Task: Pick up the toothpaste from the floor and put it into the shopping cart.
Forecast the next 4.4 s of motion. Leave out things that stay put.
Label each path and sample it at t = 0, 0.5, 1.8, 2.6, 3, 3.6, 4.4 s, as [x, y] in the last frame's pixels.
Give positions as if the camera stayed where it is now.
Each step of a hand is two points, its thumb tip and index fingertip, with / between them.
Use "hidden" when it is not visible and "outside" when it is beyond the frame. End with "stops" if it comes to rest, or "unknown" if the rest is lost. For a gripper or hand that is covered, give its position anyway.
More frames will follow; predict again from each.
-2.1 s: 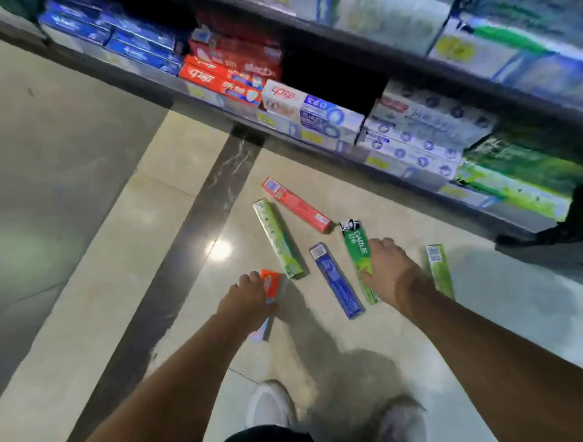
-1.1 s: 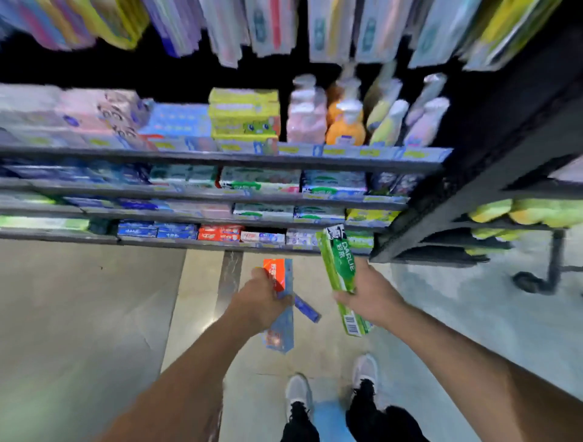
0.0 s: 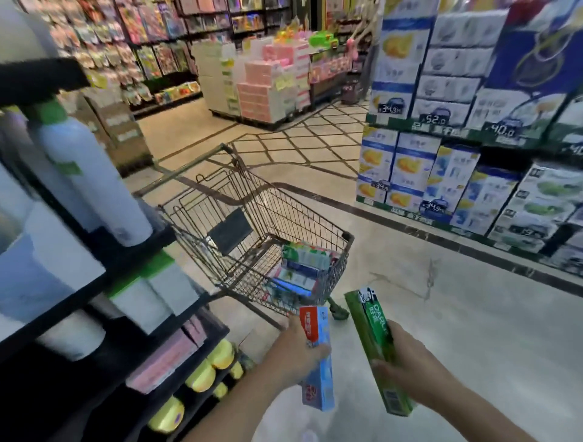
orange and light blue toothpaste box: [316, 357] [314, 270] [280, 295] stops
dark green Darlie toothpaste box: [379, 351] [348, 244] [285, 256] hidden hidden hidden hidden
left hand: [329, 342]/[309, 327] [320, 251]/[306, 250] [304, 262]/[306, 266] outside unknown
right hand: [367, 360]/[377, 328] [342, 253]/[348, 240] [308, 254]/[305, 256] unknown

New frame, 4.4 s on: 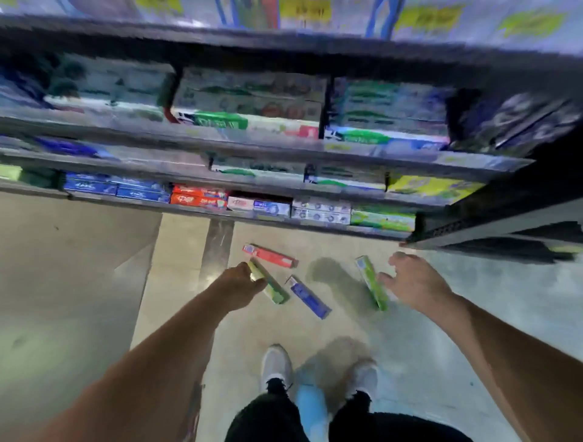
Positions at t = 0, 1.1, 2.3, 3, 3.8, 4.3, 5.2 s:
light green toothpaste box: [266, 282] [252, 293] hidden hidden outside outside hidden
lime green toothpaste box with barcode: [372, 283] [372, 296] hidden hidden outside outside hidden
right hand: [376, 275]/[391, 269] [368, 297]/[379, 283] unknown

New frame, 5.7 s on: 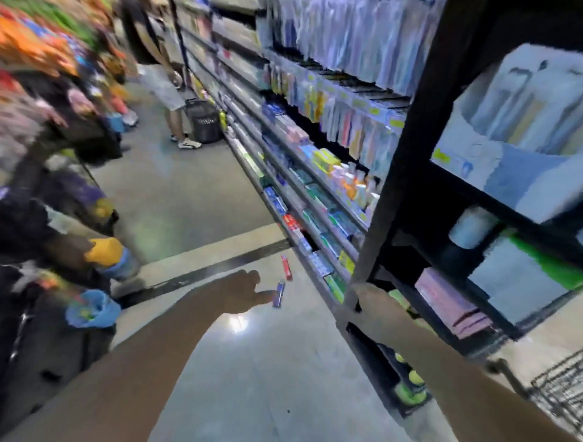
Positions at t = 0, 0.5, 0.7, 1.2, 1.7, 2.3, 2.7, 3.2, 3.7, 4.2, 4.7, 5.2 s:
red toothpaste box: [287, 269] [287, 269] [287, 269] [287, 269] [287, 269] [287, 269] [286, 266] [286, 261] [296, 213] [314, 179] [359, 233] [441, 335]
dark blue toothpaste box: [279, 294] [279, 294] [279, 294] [279, 294] [279, 294] [279, 294] [278, 291] [287, 285] [301, 231] [322, 196] [376, 258] [470, 400]
left hand: [275, 292]/[255, 281] [215, 237]/[201, 236] [221, 209]/[207, 214] [238, 174]/[228, 175] [272, 173]/[270, 175] [277, 244]/[282, 239] [278, 268]/[289, 263] [282, 256]/[285, 256] [294, 208]/[298, 205] [313, 171]/[313, 170] [359, 225]/[362, 219] [451, 337]/[453, 323]

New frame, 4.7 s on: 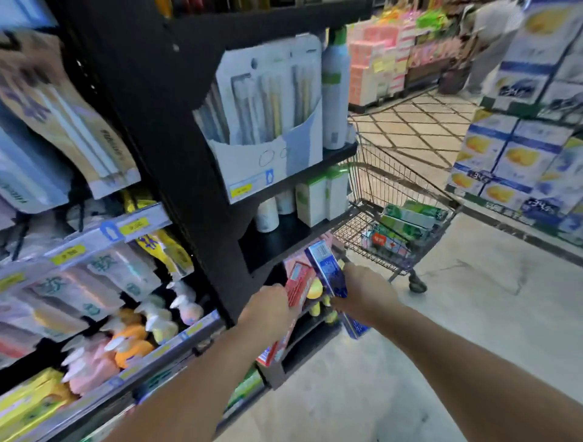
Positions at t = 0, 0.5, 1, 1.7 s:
red toothpaste box: [285, 313] [387, 244] [398, 198] [398, 220]
dark blue toothpaste box: [336, 288] [435, 234] [440, 184] [416, 209]
left hand: [299, 304]/[278, 303] [402, 236]/[383, 235] [409, 191]/[397, 196] [400, 211]/[390, 221]
right hand: [332, 298]/[345, 282] [430, 235]/[442, 226] [437, 184]/[447, 176] [415, 209]/[419, 203]

